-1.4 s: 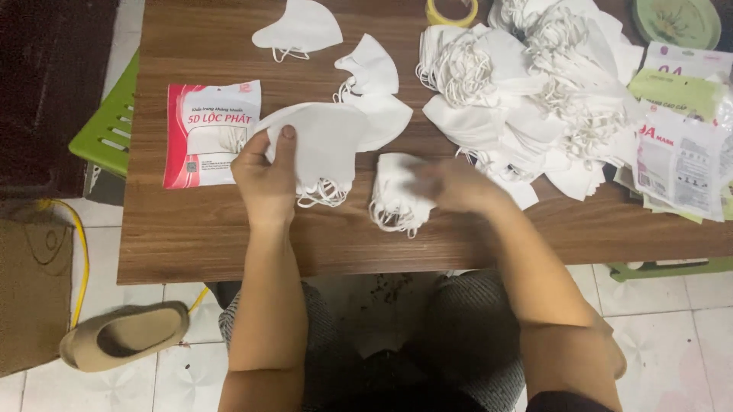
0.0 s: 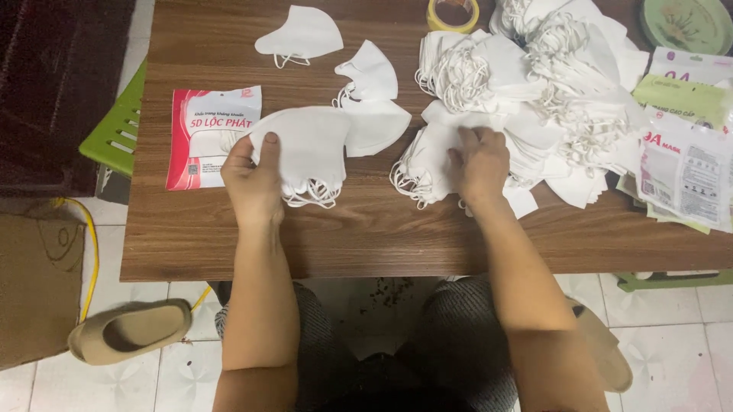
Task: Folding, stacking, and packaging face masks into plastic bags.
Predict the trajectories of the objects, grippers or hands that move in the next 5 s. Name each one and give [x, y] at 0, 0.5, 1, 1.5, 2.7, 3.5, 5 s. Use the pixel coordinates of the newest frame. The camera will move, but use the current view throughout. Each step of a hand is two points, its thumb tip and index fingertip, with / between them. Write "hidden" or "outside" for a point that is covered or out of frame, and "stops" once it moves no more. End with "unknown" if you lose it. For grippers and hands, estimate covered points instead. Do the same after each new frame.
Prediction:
stack of white folded face masks: [302, 149] [283, 139] [277, 138] [227, 132] [365, 193] [383, 220] [375, 191]
small bundle of white face masks: [429, 162] [446, 164] hidden hidden hidden hidden hidden
thin stack of white face masks: [376, 126] [373, 123] [414, 150] [441, 154] stops
single white folded face mask: [370, 72] [370, 72] [370, 72] [370, 72] [370, 189] hidden hidden
left hand: [269, 133]/[267, 130] [240, 130]/[241, 127] [235, 127]/[235, 125] [176, 133]/[177, 128] [358, 172]/[361, 162] [378, 186]/[378, 189] [350, 163]/[353, 165]
right hand: [452, 149]/[458, 133] [362, 151]/[372, 128] [430, 169]/[418, 147] [370, 120]/[369, 107] [403, 194]/[391, 182] [391, 203]/[399, 200] [415, 166]/[414, 162]

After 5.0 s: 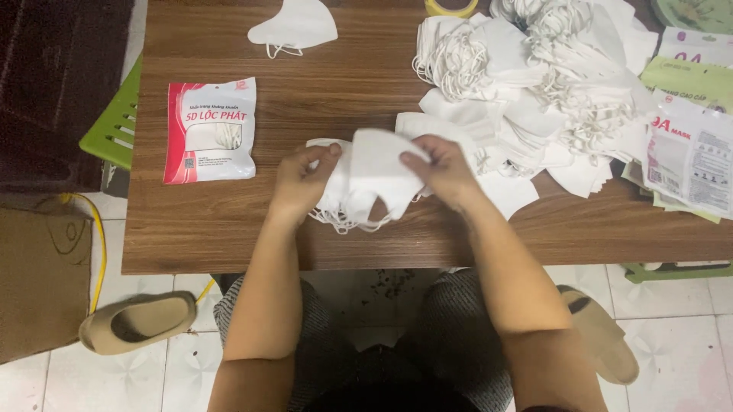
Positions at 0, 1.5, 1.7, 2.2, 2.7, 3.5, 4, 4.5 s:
stack of white folded face masks: [364, 181] [344, 187] [346, 182] [345, 187] [344, 188] [364, 183] [354, 170] [354, 171]
left hand: [338, 153]/[342, 155] [348, 235]/[350, 237] [353, 243]/[346, 228] [356, 260]/[344, 203] [386, 307]/[390, 198] [356, 175]/[346, 149] [324, 153]/[328, 147] [325, 154]/[330, 147]
right hand: [405, 154]/[404, 150] [359, 199]/[363, 192] [360, 196]/[364, 190] [361, 200]/[364, 193] [361, 201]/[365, 195] [394, 172]/[397, 137] [401, 166]/[396, 139] [395, 171]/[392, 147]

